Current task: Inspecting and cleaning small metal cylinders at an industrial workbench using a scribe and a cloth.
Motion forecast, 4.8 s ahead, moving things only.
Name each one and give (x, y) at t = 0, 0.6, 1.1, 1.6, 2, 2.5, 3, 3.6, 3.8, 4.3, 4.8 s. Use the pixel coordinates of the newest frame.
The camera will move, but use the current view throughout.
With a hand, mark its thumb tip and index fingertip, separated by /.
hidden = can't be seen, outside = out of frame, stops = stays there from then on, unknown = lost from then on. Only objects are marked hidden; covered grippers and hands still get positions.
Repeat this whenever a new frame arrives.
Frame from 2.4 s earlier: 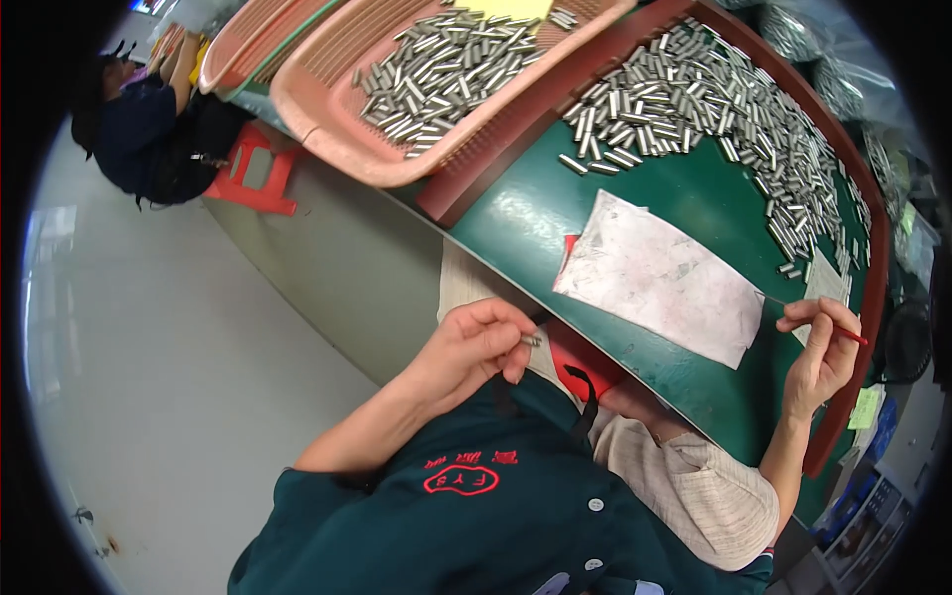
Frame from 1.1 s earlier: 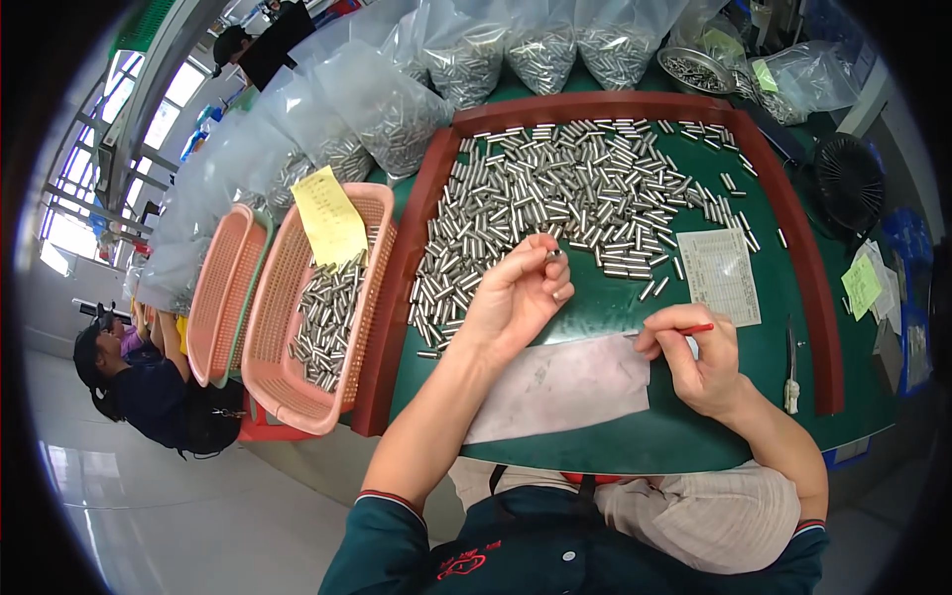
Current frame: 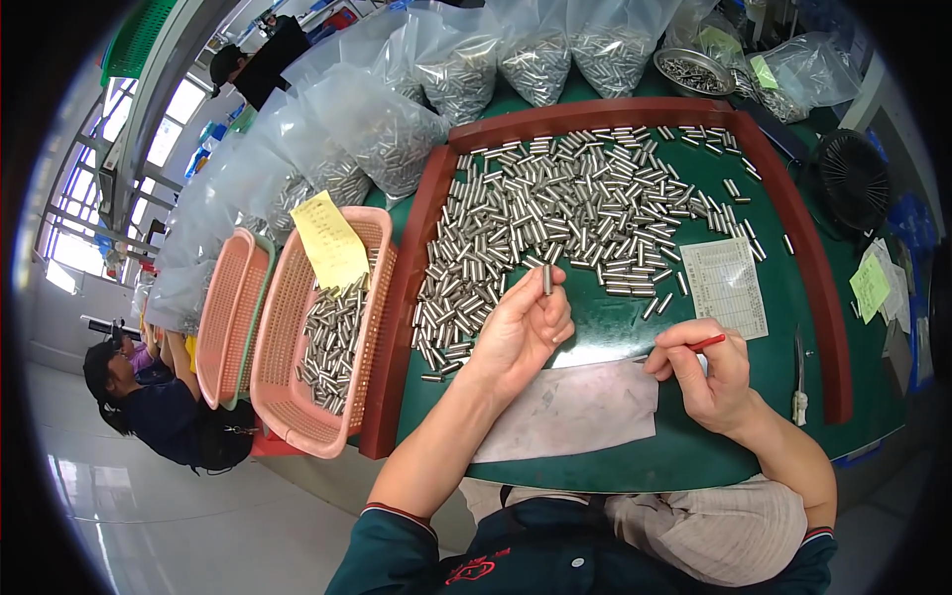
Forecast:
red-handled metal scribe: (680, 350) (679, 350) (676, 350) (678, 351) (677, 349) (691, 346) (677, 348) (661, 347) (671, 364) (662, 360) (658, 371)
small metal cylinder: hidden hidden hidden hidden (563, 279) (595, 313) (604, 318) (579, 298) (585, 304) (592, 315) (604, 320)
left hand: (537, 271)/(555, 278) (531, 266)/(554, 276) (356, 256)/(327, 244) (535, 276)/(518, 264) (562, 294)/(549, 272) (588, 317)/(595, 293) (598, 328)/(604, 302) (580, 312)/(578, 283) (587, 320)/(582, 293) (595, 331)/(582, 311) (603, 335)/(589, 317)
right hand: (662, 347)/(657, 343) (664, 346)/(656, 342) (657, 349)/(653, 344) (659, 349)/(655, 344) (656, 349)/(655, 342) (674, 353)/(689, 340) (659, 358)/(664, 344) (652, 373)/(662, 355) (650, 386)/(665, 358) (640, 390)/(655, 362) (637, 387)/(653, 366)

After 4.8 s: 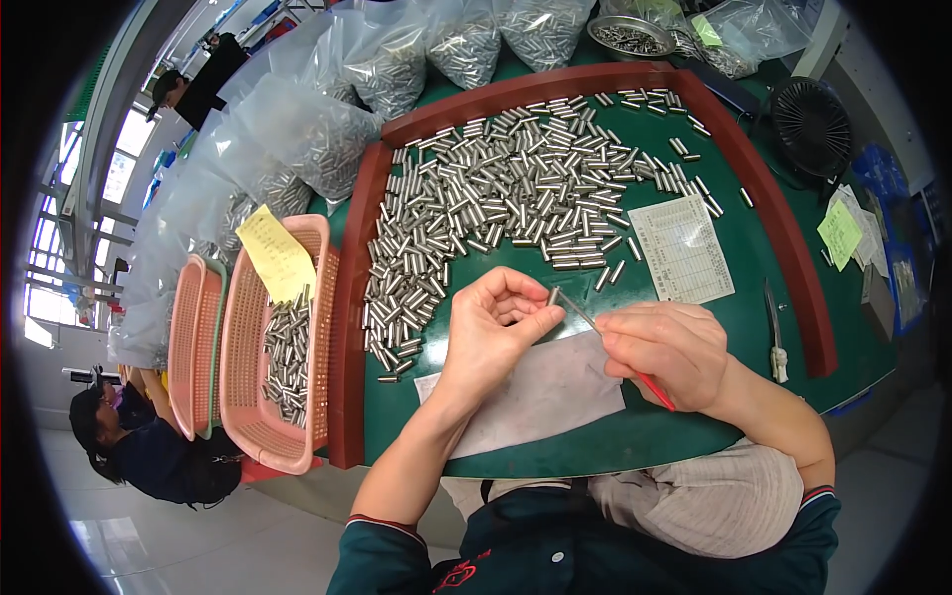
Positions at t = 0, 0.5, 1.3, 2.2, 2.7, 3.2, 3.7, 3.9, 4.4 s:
red-handled metal scribe: (614, 344) (601, 342) (612, 336) (613, 344) (614, 337) (619, 376) (617, 341) (616, 342) (613, 348)
small metal cylinder: (553, 296) (529, 279) (540, 288) (540, 293) (545, 297) (539, 294) (549, 291) (551, 293) (557, 299)
left hand: (555, 312)/(537, 295) (535, 293)/(519, 279) (539, 301)/(531, 286) (538, 305)/(532, 291) (543, 309)/(537, 294) (536, 300)/(533, 287) (541, 296)/(548, 289) (542, 297)/(550, 292) (545, 304)/(552, 296)
right hand: (594, 363)/(607, 338) (597, 382)/(601, 361) (600, 358)/(607, 346) (605, 373)/(608, 354) (609, 353)/(611, 341) (606, 378)/(608, 370) (607, 361)/(611, 351) (605, 359)/(609, 350) (597, 368)/(607, 350)

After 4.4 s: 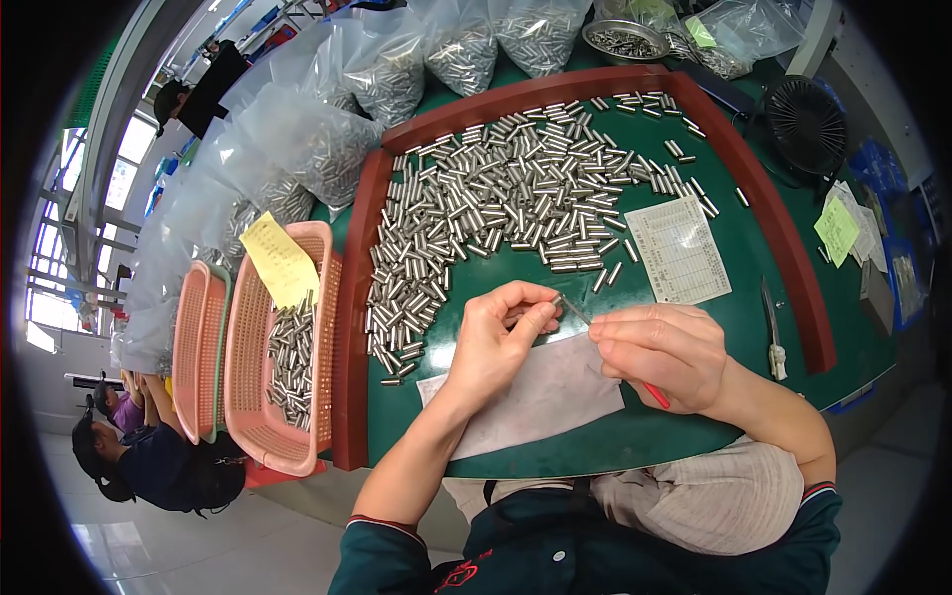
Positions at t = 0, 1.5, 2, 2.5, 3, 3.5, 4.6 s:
red-handled metal scribe: (610, 347) (636, 333) (624, 328) (619, 339) (635, 326) (628, 330) (619, 349)
small metal cylinder: (556, 300) (544, 290) (550, 298) (541, 291) (536, 291) (542, 296) (544, 299)
left hand: (544, 305)/(551, 298) (540, 301)/(542, 290) (545, 308)/(548, 298) (542, 306)/(535, 281) (537, 297)/(539, 283) (546, 305)/(545, 289) (546, 306)/(542, 295)
right hand: (595, 366)/(604, 348) (614, 359)/(634, 334) (602, 355)/(623, 333) (606, 356)/(613, 349) (611, 345)/(626, 329) (606, 348)/(621, 336) (603, 375)/(619, 354)

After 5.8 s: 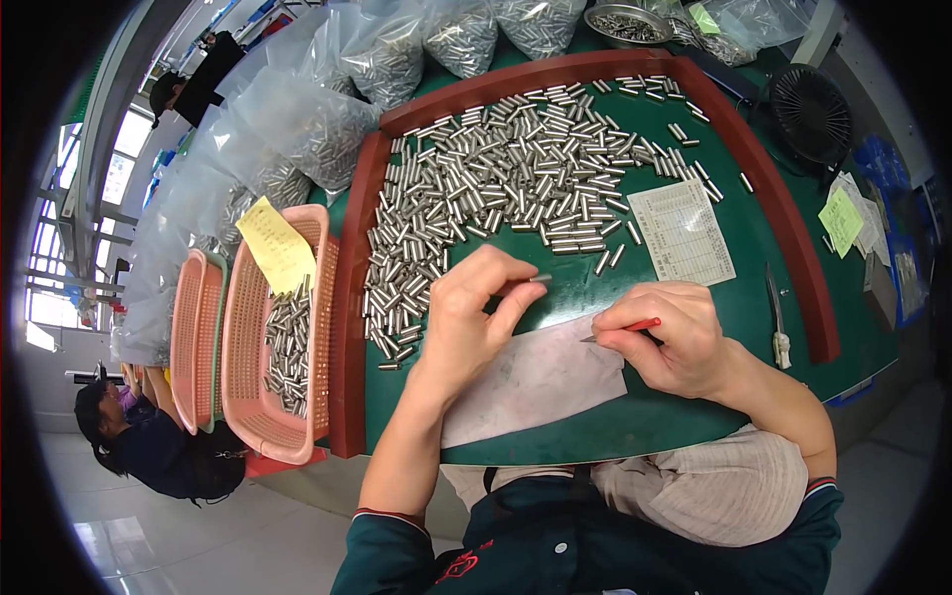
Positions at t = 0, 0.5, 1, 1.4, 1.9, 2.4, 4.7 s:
red-handled metal scribe: (622, 330) (623, 322) (627, 320) (638, 303) (647, 286) (645, 290) (620, 326)
small metal cylinder: (540, 278) (499, 335) (447, 406) (460, 483) (473, 474) (461, 490) hidden
left hand: (530, 290)/(523, 278) (542, 334)/(537, 323) (417, 417)/(433, 401) (443, 488)/(456, 480) (459, 479)/(471, 472) (451, 495)/(466, 488) (465, 247)/(464, 238)
right hand: (592, 338)/(607, 329) (591, 331)/(608, 321) (599, 324)/(610, 317) (643, 300)/(632, 284) (656, 281)/(648, 262) (652, 284)/(646, 265) (591, 332)/(602, 321)

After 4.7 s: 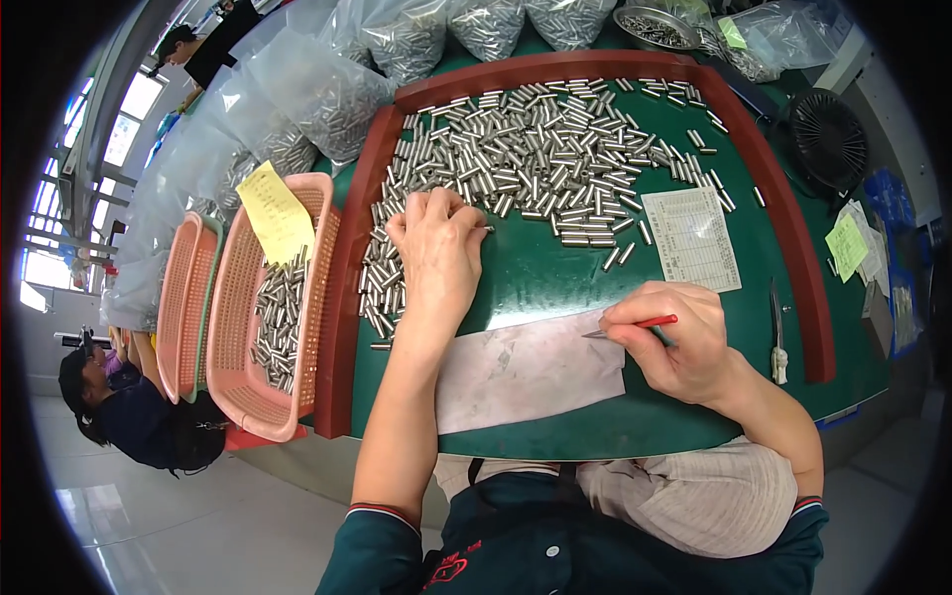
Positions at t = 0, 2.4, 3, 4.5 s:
small metal cylinder: (485, 229) (568, 276) stops
left hand: (475, 232)/(475, 223) (564, 283)/(559, 278) (560, 280)/(556, 274) (559, 268)/(562, 271)
right hand: (601, 330)/(613, 320) (608, 344)/(625, 322) (610, 335)/(615, 311) (621, 336)/(630, 323)

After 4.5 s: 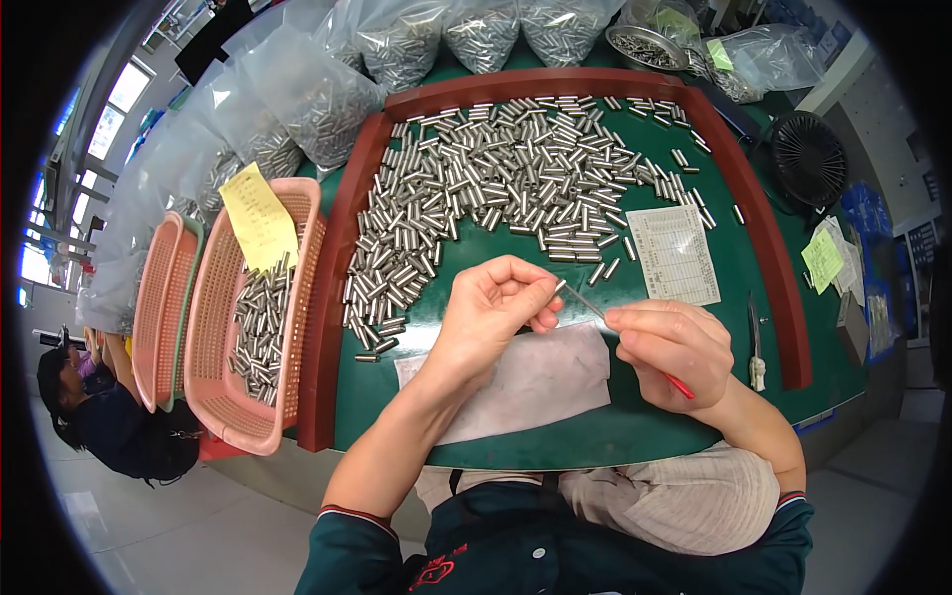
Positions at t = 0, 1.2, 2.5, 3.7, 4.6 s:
small metal cylinder: (556, 287) hidden (535, 257) (549, 288) (545, 279)
right hand: (609, 347)/(620, 335) (612, 347)/(628, 338) (617, 376)/(616, 350) (598, 355)/(612, 339) (615, 356)/(635, 341)

